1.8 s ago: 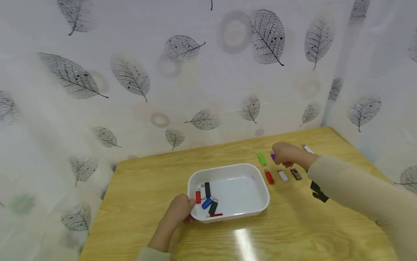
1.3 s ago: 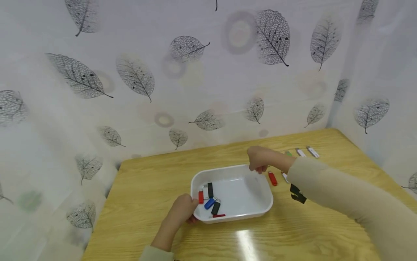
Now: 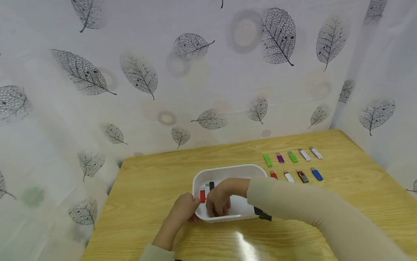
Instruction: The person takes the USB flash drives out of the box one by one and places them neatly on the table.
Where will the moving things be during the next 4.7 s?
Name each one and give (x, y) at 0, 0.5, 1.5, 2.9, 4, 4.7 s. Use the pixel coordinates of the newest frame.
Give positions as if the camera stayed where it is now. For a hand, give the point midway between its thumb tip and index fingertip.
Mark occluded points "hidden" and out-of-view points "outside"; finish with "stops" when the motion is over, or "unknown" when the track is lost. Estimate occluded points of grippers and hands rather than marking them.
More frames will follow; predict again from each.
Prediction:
dark red USB drive: (219, 212) (218, 210) (229, 192) (234, 191) (284, 168) hidden
right hand: (216, 216) (214, 210) (222, 191) (230, 193) (281, 167) unknown

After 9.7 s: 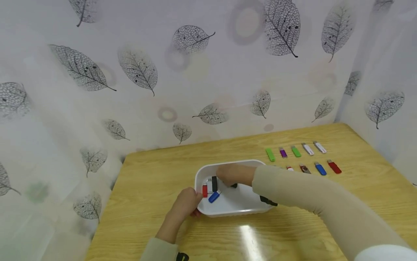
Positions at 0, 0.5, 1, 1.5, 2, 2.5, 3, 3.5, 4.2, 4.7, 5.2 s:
black USB drive with silver plug: (234, 186) (235, 182) (253, 168) (285, 175) (292, 196) (288, 201) (287, 196) stops
right hand: (228, 183) (229, 181) (251, 167) (281, 172) (287, 191) (285, 196) (284, 180) (271, 171) (229, 175) (217, 192) (214, 196)

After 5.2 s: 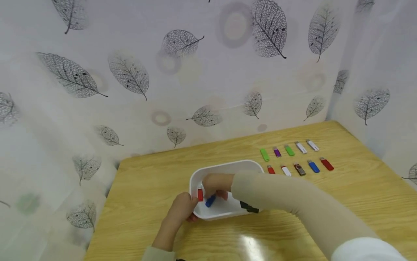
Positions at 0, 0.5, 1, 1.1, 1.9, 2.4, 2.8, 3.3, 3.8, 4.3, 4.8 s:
blue USB drive: (210, 201) (222, 197) (225, 196) (226, 195) (250, 178) (286, 182) (299, 193) (299, 197) (299, 196) (299, 196) (296, 193)
right hand: (210, 199) (219, 195) (218, 193) (218, 192) (244, 177) (283, 179) (294, 188) (295, 190) (295, 191) (294, 190) (289, 180)

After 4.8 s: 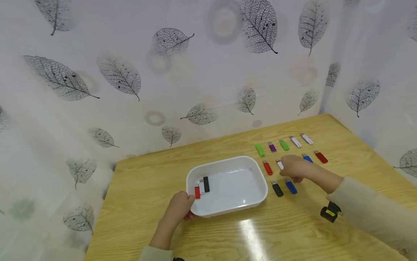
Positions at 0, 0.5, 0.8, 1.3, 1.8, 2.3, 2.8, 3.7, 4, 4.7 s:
long black capped USB drive: (207, 184) (207, 184) (207, 184) (207, 184) (208, 189) (211, 190) (216, 188) (232, 180) (237, 179) (273, 172)
right hand: (284, 174) (272, 168) (257, 170) (222, 178) (206, 182) (207, 185) (209, 186) (227, 179) (234, 180) (275, 173)

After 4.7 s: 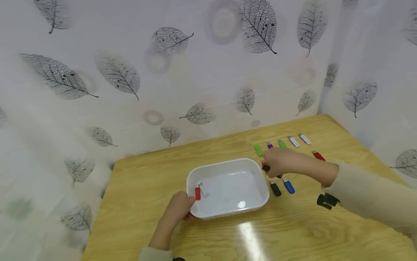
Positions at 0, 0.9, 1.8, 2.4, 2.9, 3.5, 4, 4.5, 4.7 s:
long black capped USB drive: (272, 172) (306, 179) (305, 181) (302, 178) stops
right hand: (273, 173) (303, 180) (304, 182) (302, 173) (285, 166) (251, 170) (223, 177) (208, 187) (204, 189)

